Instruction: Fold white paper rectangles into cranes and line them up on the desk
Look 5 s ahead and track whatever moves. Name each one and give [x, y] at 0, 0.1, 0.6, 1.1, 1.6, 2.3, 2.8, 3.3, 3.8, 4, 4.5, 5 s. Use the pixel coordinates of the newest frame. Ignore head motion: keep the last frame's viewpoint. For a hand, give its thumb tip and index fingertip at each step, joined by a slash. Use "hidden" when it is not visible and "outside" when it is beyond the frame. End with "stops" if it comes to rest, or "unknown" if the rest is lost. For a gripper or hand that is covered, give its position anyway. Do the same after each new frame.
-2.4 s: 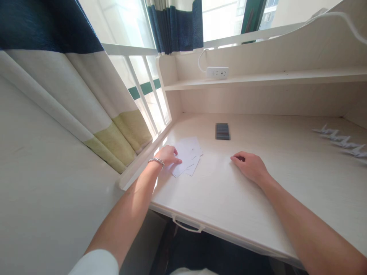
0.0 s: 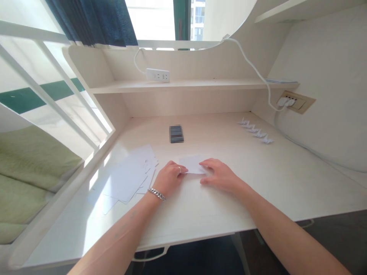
left hand: [184, 174]/[190, 175] [184, 174]/[190, 176] [184, 165]/[184, 168] [183, 164]/[179, 161] [181, 166]/[178, 164] [180, 166]/[176, 164] [180, 167]/[176, 167] stops
right hand: [201, 177]/[199, 165] [202, 176]/[197, 171] [199, 164]/[198, 166] [196, 161]/[200, 161] [198, 163]/[202, 165] stops

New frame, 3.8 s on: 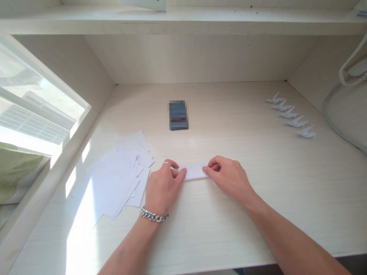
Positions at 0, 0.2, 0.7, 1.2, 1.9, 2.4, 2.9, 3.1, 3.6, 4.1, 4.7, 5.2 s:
white paper sheet: [194, 171] [194, 171] [195, 172] [194, 172] [195, 171] [194, 171] [195, 170] [195, 171] [196, 174] [199, 174] [197, 171] [196, 182]
left hand: [183, 169]/[178, 171] [183, 170]/[178, 171] [183, 170]/[178, 171] [183, 170]/[177, 171] [184, 170]/[183, 171] [185, 170]/[181, 172] [188, 172]/[180, 170] [189, 174]/[180, 170] [177, 184]/[173, 173] [192, 181]/[184, 168] [195, 175]/[191, 170] [191, 168]/[189, 167]
right hand: [208, 167]/[209, 170] [207, 167]/[209, 170] [208, 168]/[209, 171] [208, 168]/[209, 171] [208, 167]/[208, 169] [208, 167]/[209, 167] [191, 196]/[189, 180] [198, 202]/[199, 178] [204, 200]/[207, 175] [203, 200]/[207, 175] [205, 170]/[200, 167] [197, 168]/[194, 171]

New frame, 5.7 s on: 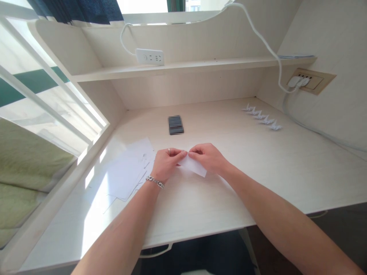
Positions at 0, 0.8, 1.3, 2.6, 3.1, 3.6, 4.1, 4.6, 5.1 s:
white paper sheet: [193, 165] [194, 165] [194, 164] [188, 152] [195, 160] [198, 165] [197, 158] [192, 159] [195, 159]
left hand: [188, 152]/[186, 156] [189, 153]/[185, 156] [189, 153]/[186, 155] [180, 145]/[176, 145] [189, 152]/[187, 152] [193, 155]/[188, 155] [186, 146]/[186, 151] [189, 152]/[187, 156] [188, 158]/[187, 162]
right hand: [191, 154]/[189, 159] [191, 155]/[190, 161] [191, 154]/[189, 159] [194, 148]/[192, 146] [193, 152]/[192, 157] [193, 151]/[194, 155] [197, 142]/[197, 146] [194, 144]/[195, 148] [196, 144]/[199, 149]

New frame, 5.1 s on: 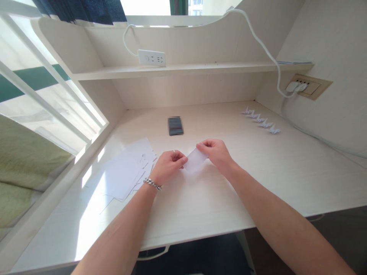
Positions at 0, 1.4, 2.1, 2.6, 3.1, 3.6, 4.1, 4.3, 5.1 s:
white paper sheet: [194, 160] [183, 159] [194, 162] [194, 159] [188, 158] [190, 152] [190, 152] [190, 151] [187, 156]
left hand: [188, 159]/[186, 163] [174, 148]/[173, 153] [181, 159]/[182, 163] [177, 153]/[177, 156] [182, 155]/[183, 157] [185, 159]/[182, 158] [182, 161]/[182, 157] [182, 161]/[182, 156] [183, 156]/[183, 155]
right hand: [196, 145]/[198, 150] [201, 156]/[200, 159] [200, 152]/[200, 156] [201, 151]/[201, 155] [194, 153]/[196, 155] [197, 148]/[199, 150] [198, 147]/[199, 149] [197, 148]/[199, 149] [195, 154]/[194, 153]

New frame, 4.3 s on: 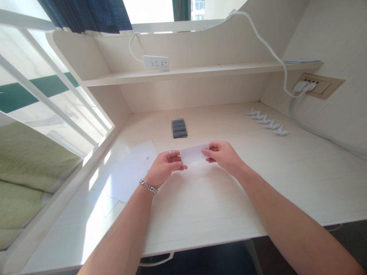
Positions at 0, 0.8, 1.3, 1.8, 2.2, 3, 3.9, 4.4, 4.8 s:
white paper sheet: [194, 154] [192, 159] [188, 166] [185, 169] stops
right hand: [202, 151]/[203, 152] [200, 157]/[198, 156] [198, 161]/[195, 159] stops

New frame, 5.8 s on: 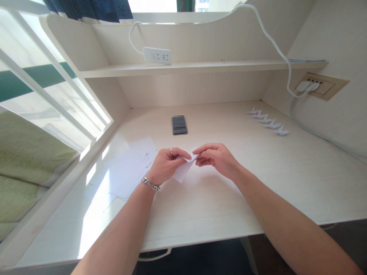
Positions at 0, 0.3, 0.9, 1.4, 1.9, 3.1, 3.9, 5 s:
left hand: [189, 157]/[189, 159] [192, 159]/[192, 159] [186, 158]/[189, 149] [190, 158]/[190, 157] [185, 154]/[189, 153] [189, 154]/[190, 154] [190, 160]/[188, 157] [191, 161]/[191, 160]
right hand: [198, 154]/[194, 154] [193, 156]/[191, 159] [195, 154]/[193, 155] [193, 158]/[191, 157] stops

